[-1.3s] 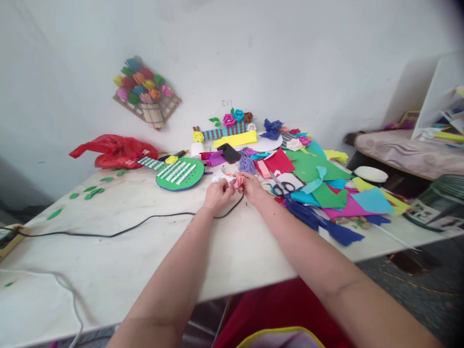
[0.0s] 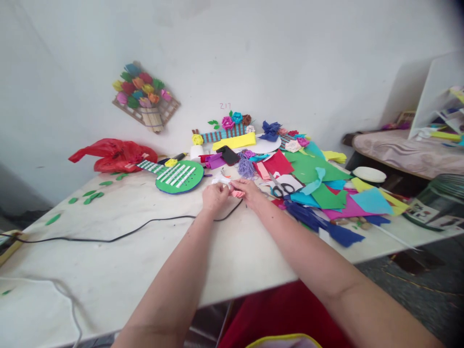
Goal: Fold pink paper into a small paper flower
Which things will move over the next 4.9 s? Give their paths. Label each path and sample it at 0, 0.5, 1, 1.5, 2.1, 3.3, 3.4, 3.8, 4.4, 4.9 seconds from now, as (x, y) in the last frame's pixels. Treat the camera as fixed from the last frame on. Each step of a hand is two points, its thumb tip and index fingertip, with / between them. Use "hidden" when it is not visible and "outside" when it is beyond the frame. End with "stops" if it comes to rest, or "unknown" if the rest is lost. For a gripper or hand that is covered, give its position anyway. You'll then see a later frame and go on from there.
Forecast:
pink pleated paper: (237, 193) (235, 198) (236, 198) (237, 200) (235, 203) (234, 197) (233, 197) (232, 199) (230, 196) (230, 184)
left hand: (227, 186)/(225, 195) (227, 187)/(225, 192) (223, 185)/(223, 193) (224, 190)/(227, 187) (226, 188)/(230, 186) (228, 191)/(231, 192) (227, 191)/(231, 193) (229, 191)/(233, 194) (226, 187)/(229, 190) (224, 183)/(228, 188)
right hand: (231, 182)/(232, 186) (230, 184)/(232, 187) (231, 182)/(233, 188) (230, 190)/(231, 195) (228, 197)/(229, 201) (230, 187)/(232, 192) (230, 187)/(232, 192) (230, 186)/(232, 191) stops

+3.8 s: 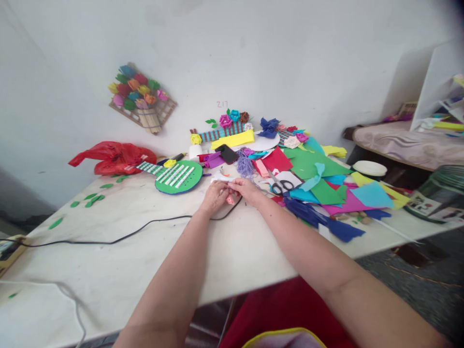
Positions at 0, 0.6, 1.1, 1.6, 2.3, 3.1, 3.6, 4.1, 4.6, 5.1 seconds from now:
pink pleated paper: (231, 197) (228, 195) (228, 182) (229, 188) (232, 186) (230, 187) (228, 188) (228, 192) stops
left hand: (228, 189)/(232, 192) (225, 186)/(228, 189) (222, 182)/(226, 186) (224, 182)/(227, 186) (224, 186)/(227, 190) (225, 187)/(222, 180) (231, 190)/(229, 184) stops
right hand: (229, 185)/(231, 190) (229, 182)/(230, 187) (228, 184)/(232, 187) (231, 182)/(236, 182) (232, 181)/(237, 180) (231, 184)/(236, 182) (230, 186)/(234, 184) (229, 187)/(231, 185) (230, 186)/(227, 185) (232, 183)/(227, 184)

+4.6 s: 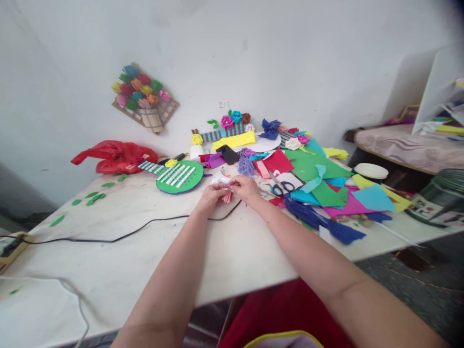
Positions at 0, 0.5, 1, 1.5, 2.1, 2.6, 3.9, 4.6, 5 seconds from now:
pink pleated paper: (228, 195) (229, 195) (229, 192) (227, 190) (227, 189) (226, 188) (240, 184) (242, 191) (235, 190)
right hand: (231, 187)/(228, 186) (233, 183)/(228, 184) (232, 184)/(227, 183) (232, 184)/(227, 182) (232, 184)/(228, 182) (232, 183)/(228, 182) (238, 176)/(239, 176) (245, 175)/(245, 178) (254, 167)/(249, 173)

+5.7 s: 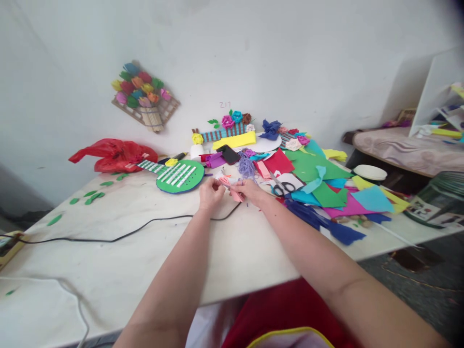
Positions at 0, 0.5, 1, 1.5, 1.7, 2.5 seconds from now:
left hand: (221, 187)/(220, 187) (229, 186)/(226, 186) (219, 184)/(219, 184) (230, 180)/(225, 182) (232, 181)/(225, 183) (226, 180)/(222, 185)

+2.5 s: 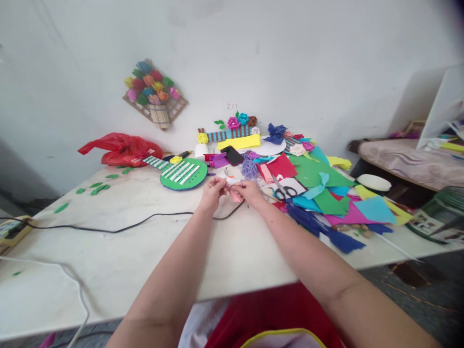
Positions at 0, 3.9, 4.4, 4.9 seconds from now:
pink pleated paper: (233, 193) (247, 184) (245, 179) (232, 176)
purple yarn strand: hidden (259, 190) (258, 189) (241, 183)
left hand: (229, 180)/(224, 184) (242, 178)/(243, 180) (240, 175)/(236, 179) (227, 175)/(226, 179)

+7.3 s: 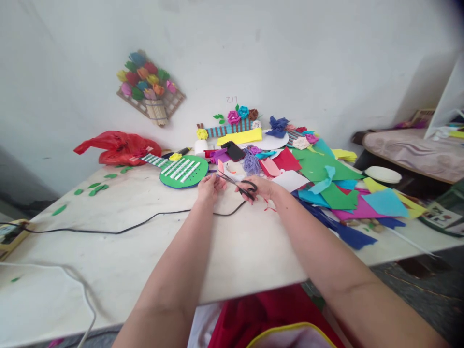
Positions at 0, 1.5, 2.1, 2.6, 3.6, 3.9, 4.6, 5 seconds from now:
pink pleated paper: (221, 171) (229, 171) (229, 171) (228, 171) (220, 187) (224, 186) (237, 178) (238, 180)
black-handled scissors: (239, 185) (234, 182) (233, 182) (235, 182) (244, 169) (251, 170) (266, 173) (274, 174)
left hand: (217, 173)/(215, 176) (226, 172)/(224, 176) (228, 174)/(223, 177) (224, 174)/(222, 176) (234, 181)/(230, 183) (235, 180)/(235, 182) (233, 182)/(236, 179) (237, 184)/(239, 181)
right hand: (237, 184)/(236, 192) (229, 177)/(231, 188) (229, 176)/(231, 188) (229, 178)/(231, 188) (237, 180)/(237, 171) unknown

